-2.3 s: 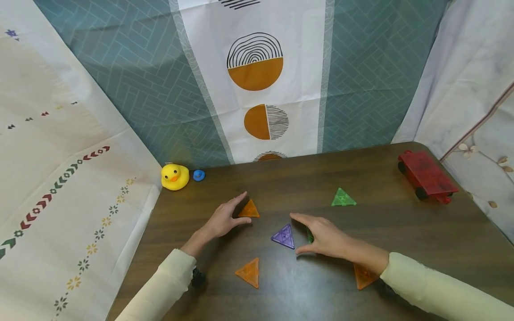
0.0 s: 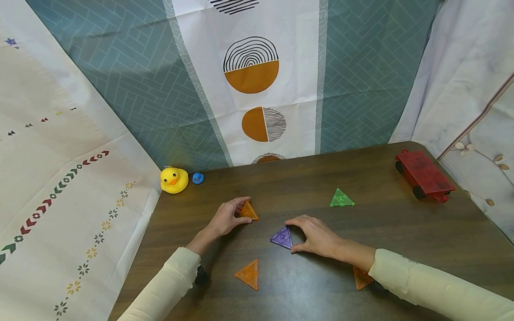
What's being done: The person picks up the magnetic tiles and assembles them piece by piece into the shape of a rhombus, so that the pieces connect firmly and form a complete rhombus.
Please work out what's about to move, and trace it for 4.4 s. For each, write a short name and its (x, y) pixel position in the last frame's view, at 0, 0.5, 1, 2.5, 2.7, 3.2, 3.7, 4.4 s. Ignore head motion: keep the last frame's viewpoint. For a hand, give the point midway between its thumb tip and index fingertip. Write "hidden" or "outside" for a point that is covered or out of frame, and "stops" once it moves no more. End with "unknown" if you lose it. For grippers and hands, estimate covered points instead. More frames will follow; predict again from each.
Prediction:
orange triangular magnetic tile: (248, 211) (249, 212) (251, 213) (273, 220) (275, 222) (277, 226) stops
left hand: (249, 210) (247, 209) (246, 209) (269, 216) (271, 218) (274, 224) stops

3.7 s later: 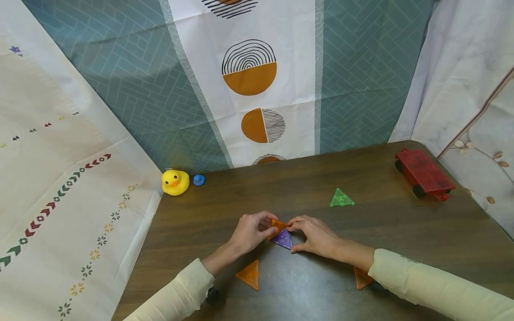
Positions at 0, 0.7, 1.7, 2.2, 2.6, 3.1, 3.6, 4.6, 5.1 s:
left hand: (275, 226) (276, 227) (266, 231) (257, 248) (255, 266) (256, 274) stops

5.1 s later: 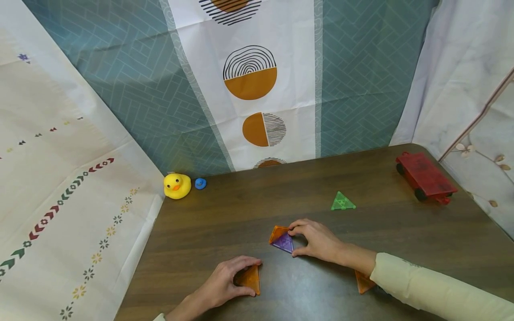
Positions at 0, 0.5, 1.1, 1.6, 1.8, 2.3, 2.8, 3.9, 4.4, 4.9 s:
orange triangular magnetic tile: (251, 278) (251, 277) (253, 276) (253, 279) (253, 280) (256, 280) (262, 265) (282, 247) stops
left hand: (257, 279) (256, 276) (254, 273) (252, 273) (251, 273) (251, 275) (255, 262) (275, 248) stops

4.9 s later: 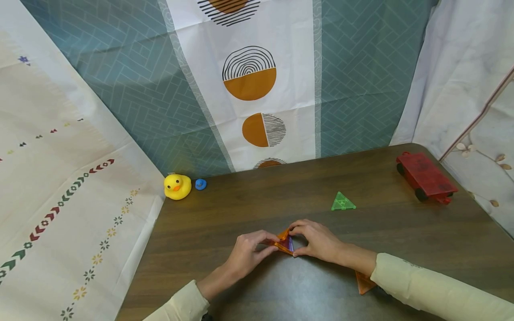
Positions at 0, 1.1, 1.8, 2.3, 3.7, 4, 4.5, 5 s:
left hand: (276, 247) (277, 243) (268, 241) (269, 244) (270, 245) (269, 239) (281, 227) (301, 235)
right hand: (289, 246) (287, 246) (288, 247) (286, 243) (286, 242) (291, 231) (304, 211) (323, 200)

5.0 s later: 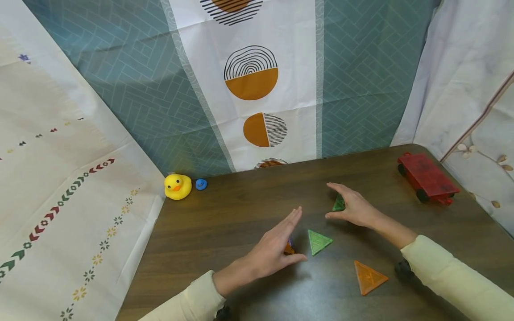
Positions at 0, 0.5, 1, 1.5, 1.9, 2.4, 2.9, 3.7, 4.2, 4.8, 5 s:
green triangular magnetic tile: (340, 204) (340, 204) (343, 203) (343, 202) (341, 202) (340, 202) (339, 201) (338, 200) (334, 202) stops
left hand: (303, 235) (318, 257) (319, 269) stops
right hand: (325, 200) (333, 200) (337, 200) (339, 200) (338, 200) (338, 200) (337, 199) (339, 199) (338, 199) stops

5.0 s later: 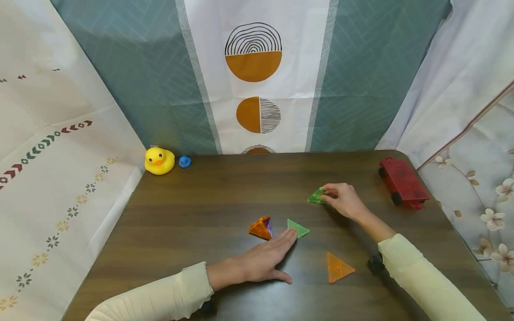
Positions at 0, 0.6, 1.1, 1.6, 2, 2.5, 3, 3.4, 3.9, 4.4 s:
green triangular magnetic tile: (317, 197) (311, 200) (303, 207) (299, 215) (297, 219) stops
right hand: (319, 195) (314, 198) (305, 207) (301, 217) (300, 220) (299, 222) (297, 221) (298, 220) (301, 219) (311, 223)

